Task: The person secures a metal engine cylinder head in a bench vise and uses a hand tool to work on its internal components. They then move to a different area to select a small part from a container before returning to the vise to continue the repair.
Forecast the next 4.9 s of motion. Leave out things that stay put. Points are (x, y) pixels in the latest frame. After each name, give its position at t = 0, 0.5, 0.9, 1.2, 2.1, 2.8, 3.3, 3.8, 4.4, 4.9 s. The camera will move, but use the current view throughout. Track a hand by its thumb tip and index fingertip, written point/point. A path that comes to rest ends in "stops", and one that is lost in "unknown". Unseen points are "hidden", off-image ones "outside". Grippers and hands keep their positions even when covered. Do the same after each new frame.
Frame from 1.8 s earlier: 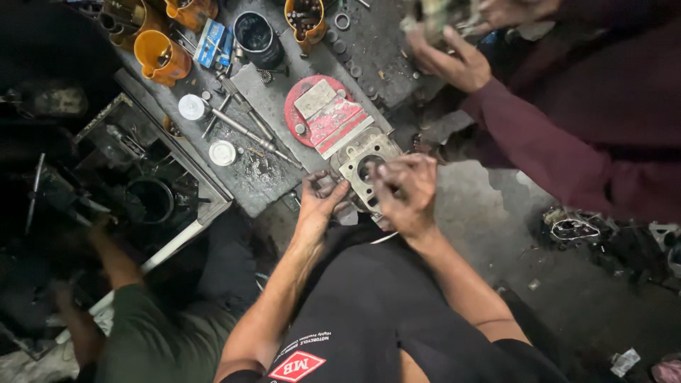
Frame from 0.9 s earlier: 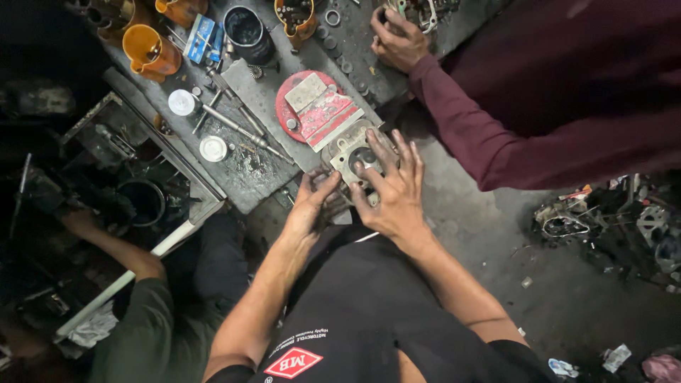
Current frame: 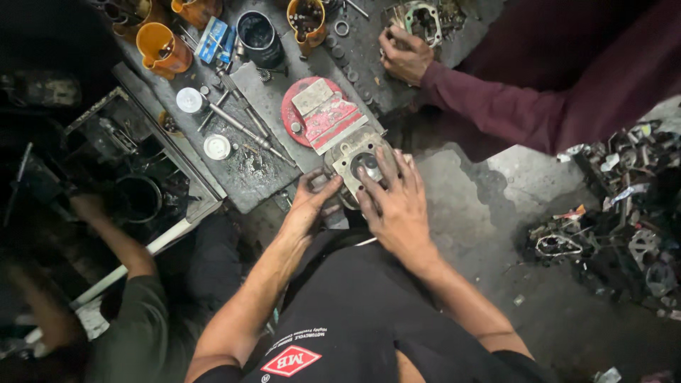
left hand: (338, 180)/(321, 168) (332, 183)/(322, 174) (328, 184)/(319, 176) (325, 185)/(315, 176) (331, 177)/(318, 161) (336, 180)/(325, 166) (361, 202)/(353, 153) (361, 219)/(350, 151) (356, 221)/(342, 150) (361, 214)/(362, 165)
right hand: (361, 193)/(361, 168) (357, 192)/(358, 172) (357, 206)/(360, 171) (360, 215)/(369, 173) (359, 186)/(362, 150) (429, 142)/(428, 122) (391, 140)/(379, 140) (364, 161)/(365, 150) (362, 156)/(362, 146) (364, 148)/(357, 149)

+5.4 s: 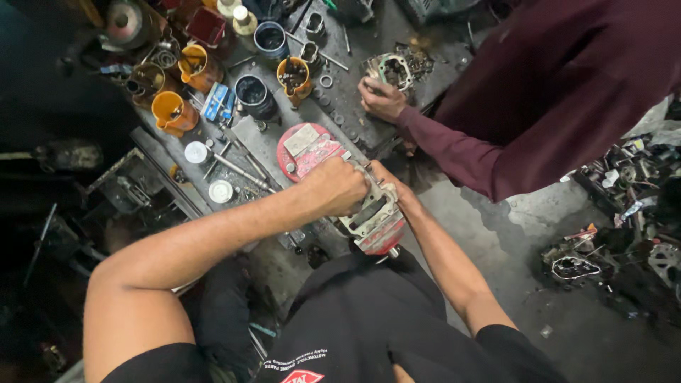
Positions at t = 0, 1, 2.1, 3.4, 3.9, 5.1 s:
small engine valve: (305, 178) (234, 146) (341, 229) (213, 132) (210, 135) hidden
left hand: (346, 199)/(345, 189) (244, 142)/(244, 139) (353, 237)/(350, 215) (217, 133)/(209, 124) (220, 135)/(213, 123) (338, 226)/(335, 213)
right hand: (356, 182)/(351, 176) (403, 180)/(405, 164) (368, 219)/(381, 199) (396, 212)/(396, 203) (395, 212)/(394, 208) (391, 229)/(385, 223)

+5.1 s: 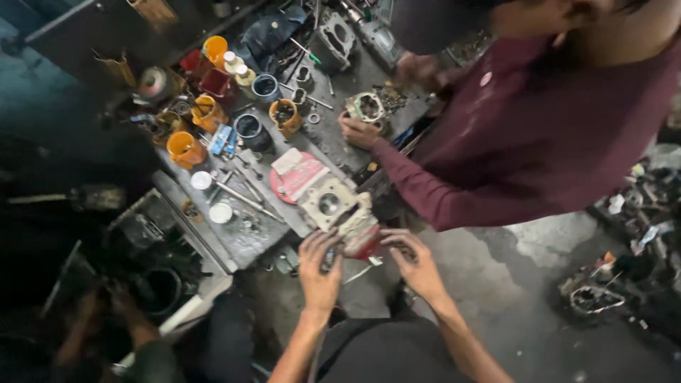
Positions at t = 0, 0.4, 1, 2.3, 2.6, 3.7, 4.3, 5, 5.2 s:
long silver valve seat cutter tool: hidden hidden hidden hidden hidden hidden outside (362, 157) (367, 154)
left hand: (341, 250)/(337, 238) (353, 259)/(338, 252) (378, 292)/(370, 292) (354, 244)/(349, 235) (353, 242)/(346, 236) unknown
right hand: (391, 251)/(385, 245) (466, 277)/(457, 248) (431, 277)/(416, 260) outside/(301, 2) outside unknown

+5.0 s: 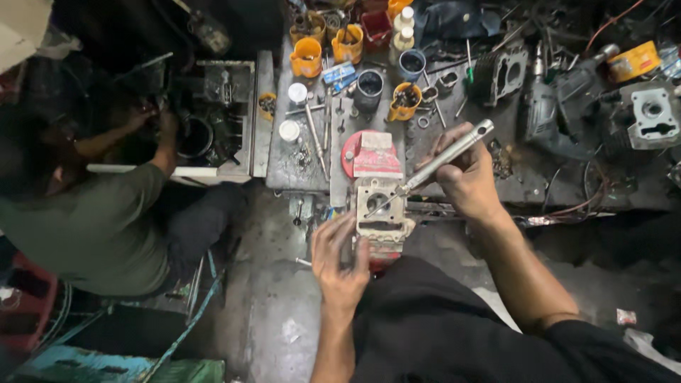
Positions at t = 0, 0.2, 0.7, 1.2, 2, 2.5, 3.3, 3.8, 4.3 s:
long silver valve seat cutter tool: (431, 168) (439, 170) (524, 106) (515, 131) (451, 151) (443, 115) (476, 113) hidden hidden
thin steel rod: hidden hidden hidden hidden hidden (533, 63) (506, 91) (438, 153) (427, 180)
blue denim rag: (454, 21) (454, 21) (454, 21) (454, 21) (454, 21) (454, 21) (454, 21) (454, 21) outside
left hand: (364, 235)/(355, 221) (387, 221)/(380, 209) (464, 164)/(464, 156) (506, 160)/(489, 143) (459, 144)/(452, 144) (434, 104)/(442, 102) (471, 104)/(473, 99) (447, 137)/(445, 157) (432, 165)/(421, 168)
right hand: (451, 171)/(445, 146) (458, 173)/(450, 150) (536, 100)/(522, 85) (522, 131)/(508, 111) outside (574, 58)/(564, 50) (543, 97)/(532, 84) (479, 52)/(476, 45) outside

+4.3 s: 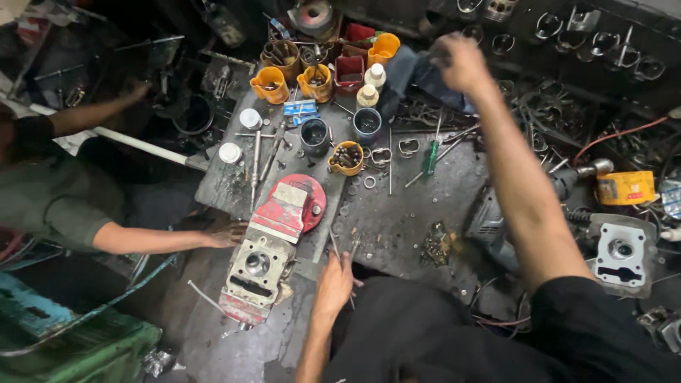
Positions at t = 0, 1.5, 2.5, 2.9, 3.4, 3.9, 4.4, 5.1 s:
long silver valve seat cutter tool: hidden (354, 279) (391, 262) (404, 257) (415, 275) (410, 243) (413, 274) (378, 291)
thin steel rod: (342, 266) (349, 310) (405, 329) (412, 331) (422, 333) (405, 237) (411, 279) (366, 285)
blue denim rag: (428, 77) (404, 260) (417, 283) (423, 248) (424, 330) (419, 240) (421, 286) (388, 269)
left hand: (347, 254)/(344, 250) (336, 309)/(341, 272) (383, 307)/(406, 289) (412, 268)/(412, 236) (415, 290)/(435, 283) (403, 241)/(396, 233) (428, 289)/(431, 271) (369, 299)/(365, 294)
right hand: (438, 65)/(435, 51) (443, 253)/(421, 237) (427, 279)/(417, 268) (422, 259)/(422, 242) (414, 306)/(408, 298) (425, 249)/(424, 234) (423, 277)/(422, 265) (393, 285)/(387, 272)

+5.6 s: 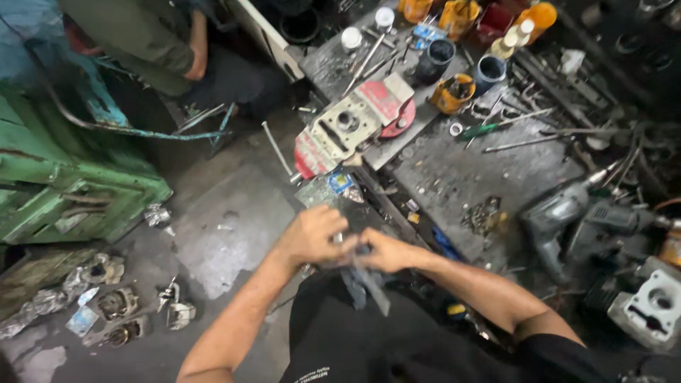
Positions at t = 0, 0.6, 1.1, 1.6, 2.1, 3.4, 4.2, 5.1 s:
long silver valve seat cutter tool: (346, 245) (287, 255) (291, 275) (282, 271) (336, 257) (497, 214) (506, 201) (471, 202)
thin steel rod: (369, 285) hidden hidden hidden hidden hidden hidden (409, 215)
blue denim rag: (362, 279) (319, 258) (322, 268) (457, 223) (439, 197) stops
left hand: (354, 243)/(359, 232) (291, 255)/(292, 257) (295, 283)/(292, 281) (274, 264)/(265, 271) (335, 230)/(320, 238) (517, 179)/(504, 187) (528, 172)/(510, 175) (469, 176)/(463, 196)
right hand: (355, 260)/(353, 249) (308, 266)/(311, 248) (314, 291)/(313, 276) (477, 240)/(490, 239) (356, 254)/(344, 280) (496, 237)/(492, 231) (507, 226)/(503, 214) (657, 137)/(680, 128)

